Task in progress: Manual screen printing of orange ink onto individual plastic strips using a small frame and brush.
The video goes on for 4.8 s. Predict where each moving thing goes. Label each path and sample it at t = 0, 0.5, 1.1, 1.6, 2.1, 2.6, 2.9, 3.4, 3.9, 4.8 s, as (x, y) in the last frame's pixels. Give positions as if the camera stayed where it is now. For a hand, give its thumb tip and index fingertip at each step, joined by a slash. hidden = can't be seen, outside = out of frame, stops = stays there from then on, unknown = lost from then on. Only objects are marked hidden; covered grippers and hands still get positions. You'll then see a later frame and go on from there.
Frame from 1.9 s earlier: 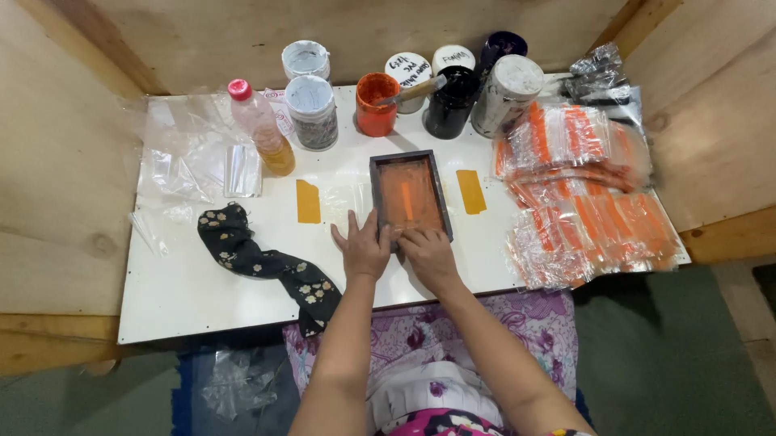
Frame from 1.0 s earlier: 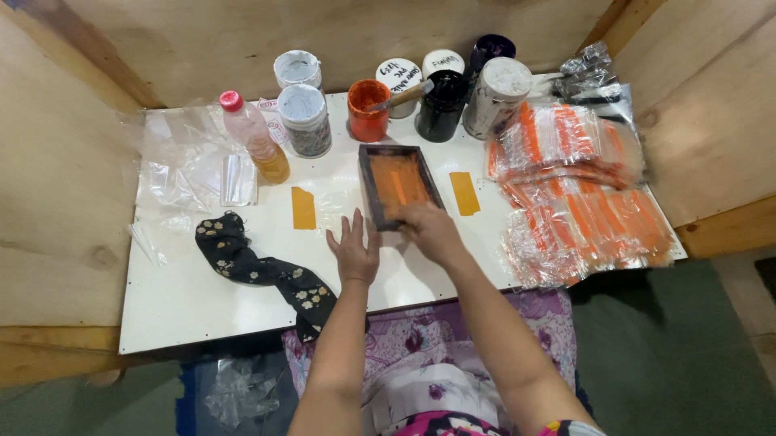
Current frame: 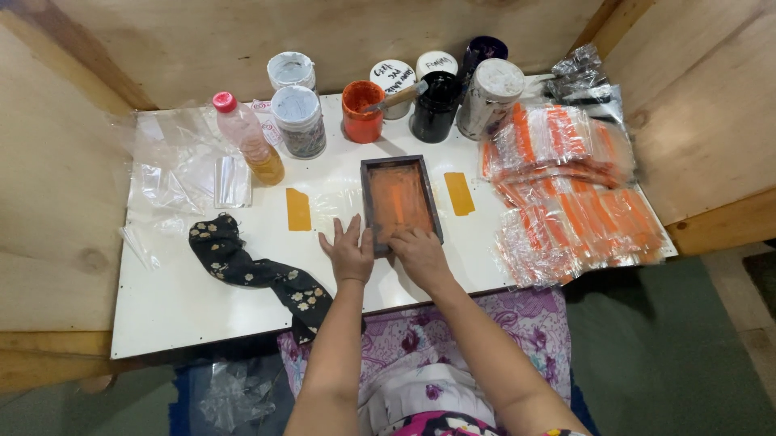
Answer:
ink spatula with wooden handle: (396, 97) (396, 97) (396, 97) (396, 97) (396, 97) (396, 97) (396, 97) (397, 96) (404, 98) (463, 182)
left hand: (370, 228)/(361, 217) (372, 227)/(363, 216) (377, 228)/(362, 215) (376, 229)/(371, 212) stops
right hand: (395, 247)/(389, 243) (395, 254)/(385, 243) (458, 226)/(445, 216) (459, 230)/(447, 223) (458, 230)/(447, 224) (459, 232)/(448, 225) (454, 206)/(451, 195) (403, 84)/(411, 81) (431, 94)/(439, 83) (517, 210)/(515, 204)

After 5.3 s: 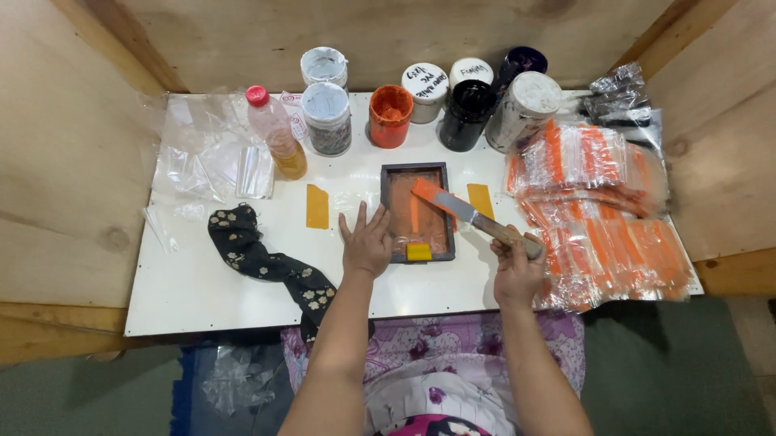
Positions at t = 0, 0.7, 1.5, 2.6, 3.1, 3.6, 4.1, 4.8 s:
small yellow squeegee: (418, 252) (418, 252) (418, 252) (418, 252) (416, 254) (429, 187) (412, 181) (412, 195)
ink spatula with wooden handle: (475, 218) (491, 212) (475, 191) (426, 110) stops
right hand: (520, 242)/(528, 236) (537, 241)/(550, 240) (525, 224)/(510, 228) (452, 183)/(459, 176) (412, 268)/(417, 253) (437, 188)/(436, 185) (424, 182)/(419, 183) (427, 191)/(419, 200)

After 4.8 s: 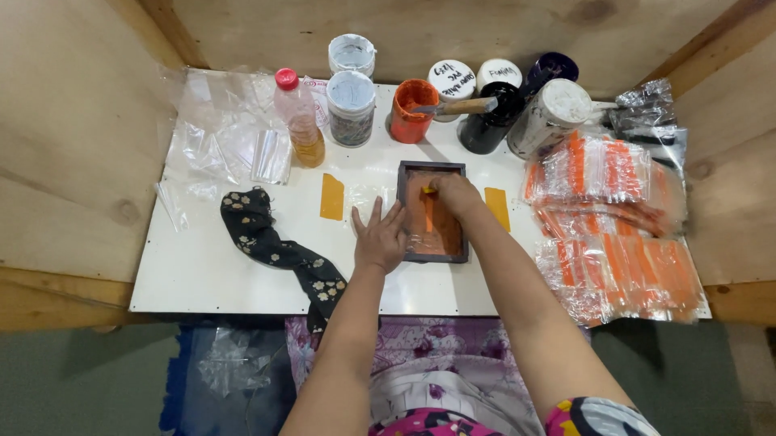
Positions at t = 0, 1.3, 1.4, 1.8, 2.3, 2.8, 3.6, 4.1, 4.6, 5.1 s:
small yellow squeegee: (429, 190) (424, 239) (430, 232) (432, 234) (436, 231) (425, 242) (430, 240) stops
right hand: (444, 187)/(435, 195) (436, 244)/(431, 245) (438, 238)/(438, 235) (441, 237)/(441, 238) (451, 234)/(443, 229) (436, 243)/(428, 242) (440, 246)/(431, 243) (436, 247)/(432, 247) (431, 247)/(430, 248) (438, 245)/(435, 245)

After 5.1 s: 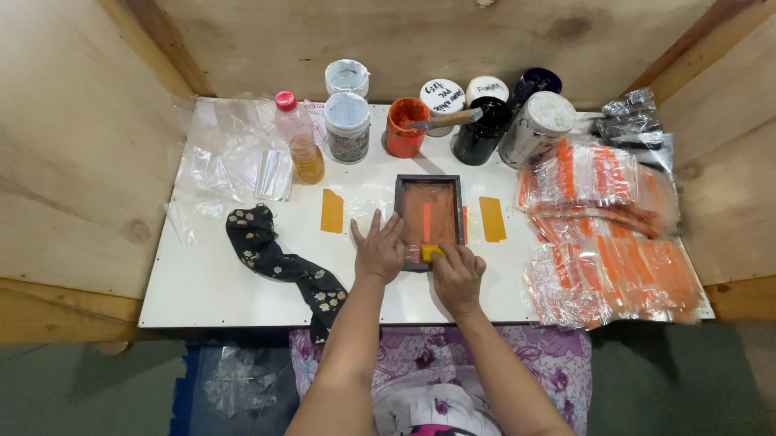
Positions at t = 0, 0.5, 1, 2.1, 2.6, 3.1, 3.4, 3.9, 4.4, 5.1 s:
small yellow squeegee: (432, 253) (431, 252) (431, 250) (454, 226) (427, 197) (425, 238) (431, 190) (425, 217) (422, 234) (415, 226)
left hand: (398, 242)/(403, 221) (398, 242)/(403, 222) (398, 241)/(402, 220) (399, 244)/(403, 222) (401, 244)/(405, 223) (400, 243)/(405, 223) (401, 243)/(406, 224) (401, 244)/(404, 223) (399, 229)/(402, 213) (386, 210)/(399, 180)
right hand: (436, 257)/(433, 256) (435, 257)/(432, 257) (434, 255)/(431, 256) (460, 232)/(464, 221) (434, 202)/(425, 194) (436, 240)/(425, 235) (434, 197)/(431, 191) (428, 228)/(426, 218) (432, 240)/(422, 232) (415, 235)/(415, 224)

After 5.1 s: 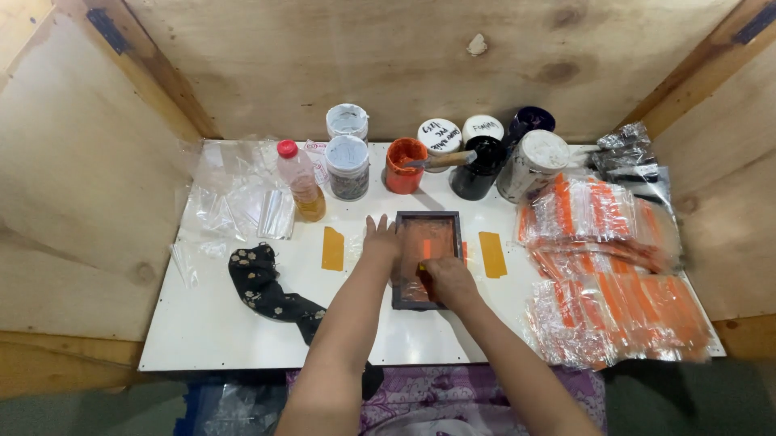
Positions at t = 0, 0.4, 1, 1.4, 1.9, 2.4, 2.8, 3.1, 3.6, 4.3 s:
small yellow squeegee: (422, 269) (421, 270) (420, 221) (412, 238) (427, 224) (420, 252) (422, 275) (432, 252) (436, 239) (421, 240)
right hand: (422, 278)/(422, 266) (429, 276)/(424, 268) (422, 226)/(417, 221) (408, 242)/(412, 237) (424, 236)/(425, 225) (418, 258)/(421, 249) (426, 279)/(427, 278) (438, 258)/(437, 251) (439, 240)/(439, 239) (425, 242)/(422, 233)

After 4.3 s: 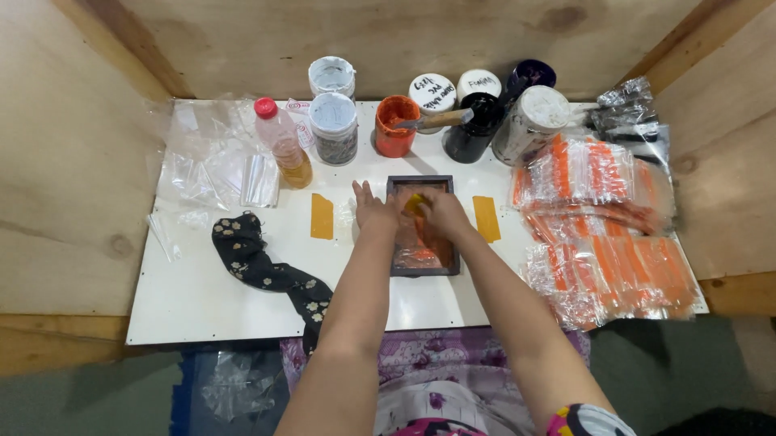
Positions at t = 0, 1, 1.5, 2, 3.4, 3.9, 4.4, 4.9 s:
small yellow squeegee: (416, 203) (412, 241) (402, 258) (407, 253) (417, 187) (406, 237) (424, 184) (414, 241)
right hand: (420, 206)/(417, 196) (418, 244)/(414, 240) (405, 262)/(401, 256) (402, 258)/(398, 252) (420, 188)/(419, 187) (412, 242)/(411, 243) (424, 188)/(420, 183) (421, 244)/(418, 240)

